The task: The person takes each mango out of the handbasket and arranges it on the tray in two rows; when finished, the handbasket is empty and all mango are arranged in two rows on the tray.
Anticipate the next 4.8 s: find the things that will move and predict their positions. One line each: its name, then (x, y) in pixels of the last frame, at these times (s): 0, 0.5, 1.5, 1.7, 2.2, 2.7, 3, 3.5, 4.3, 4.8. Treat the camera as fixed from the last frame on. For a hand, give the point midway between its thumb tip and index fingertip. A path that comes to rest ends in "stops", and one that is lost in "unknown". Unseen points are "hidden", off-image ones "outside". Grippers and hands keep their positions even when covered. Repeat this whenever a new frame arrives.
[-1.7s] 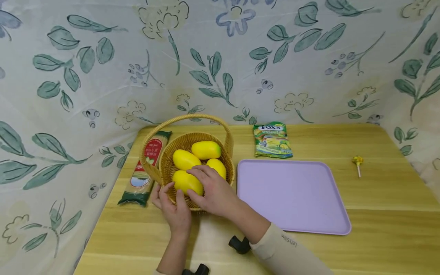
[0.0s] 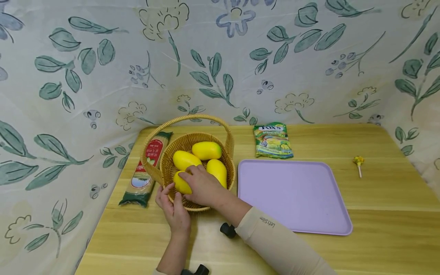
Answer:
yellow mango: (186, 183) (188, 172) (234, 165) (245, 165) (259, 153) (249, 162) (248, 164) stops
right hand: (185, 186) (188, 173) (239, 155) (246, 162) (264, 146) (256, 157) (255, 158) (254, 158) (257, 159) (258, 160)

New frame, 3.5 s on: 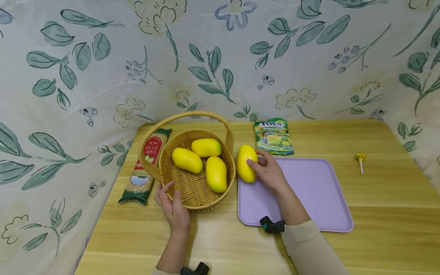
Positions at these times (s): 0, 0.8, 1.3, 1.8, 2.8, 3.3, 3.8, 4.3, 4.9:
right hand: (255, 156) (258, 156) (259, 157) (266, 149) (193, 167) (180, 161) (181, 163) (182, 163) (185, 163)

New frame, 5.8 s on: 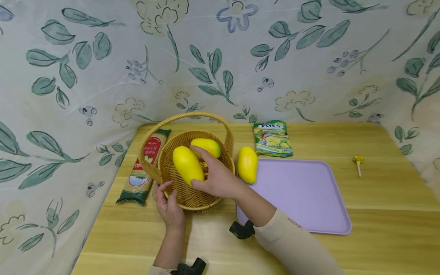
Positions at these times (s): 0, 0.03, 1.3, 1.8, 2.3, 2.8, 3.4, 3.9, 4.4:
yellow mango: (188, 166) (189, 168) (290, 156) (292, 160) (293, 165) (293, 167) stops
right hand: (194, 164) (195, 166) (289, 148) (296, 151) (301, 156) (302, 159) (303, 159) (306, 157) (298, 151)

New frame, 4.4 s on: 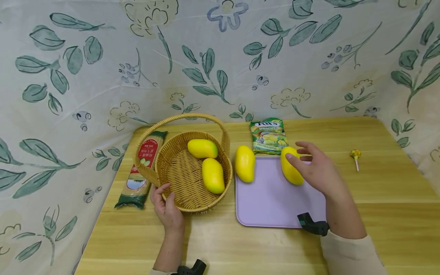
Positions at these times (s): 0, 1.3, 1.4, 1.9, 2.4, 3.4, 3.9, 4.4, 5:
yellow mango: (213, 176) (207, 172) (204, 172) (205, 175) (203, 176) (200, 173) (202, 165) (220, 184) (249, 187)
right hand: (294, 149) (197, 168) (196, 168) (196, 170) (197, 171) (197, 166) (201, 157) (216, 179) (251, 174)

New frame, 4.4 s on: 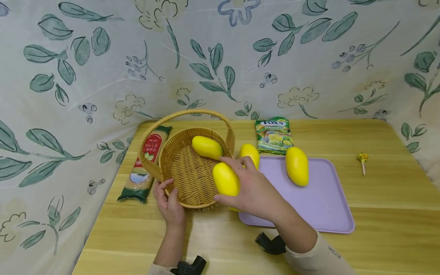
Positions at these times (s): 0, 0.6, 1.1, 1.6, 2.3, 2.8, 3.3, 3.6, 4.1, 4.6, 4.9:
yellow mango: (226, 183) (255, 188) (253, 195) (250, 199) (250, 201) (251, 200) (250, 197) stops
right hand: (221, 178) (256, 173) (252, 182) (248, 187) (247, 188) (248, 188) (253, 180) (235, 187) (199, 168) (195, 153) (196, 149)

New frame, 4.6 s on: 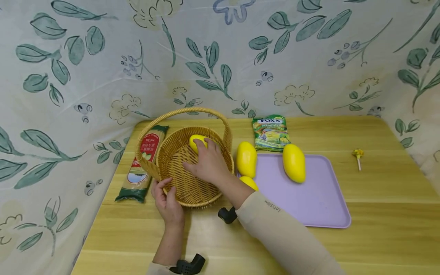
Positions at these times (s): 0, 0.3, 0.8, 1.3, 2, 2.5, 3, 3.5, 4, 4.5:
yellow mango: (201, 144) (200, 144) (198, 145) (194, 154) (193, 152) (199, 160) (223, 175) (264, 173) (281, 186) (293, 198)
right hand: (192, 152) (193, 148) (193, 147) (195, 155) (195, 152) (198, 159) (219, 178) (263, 167) (285, 176) (299, 188)

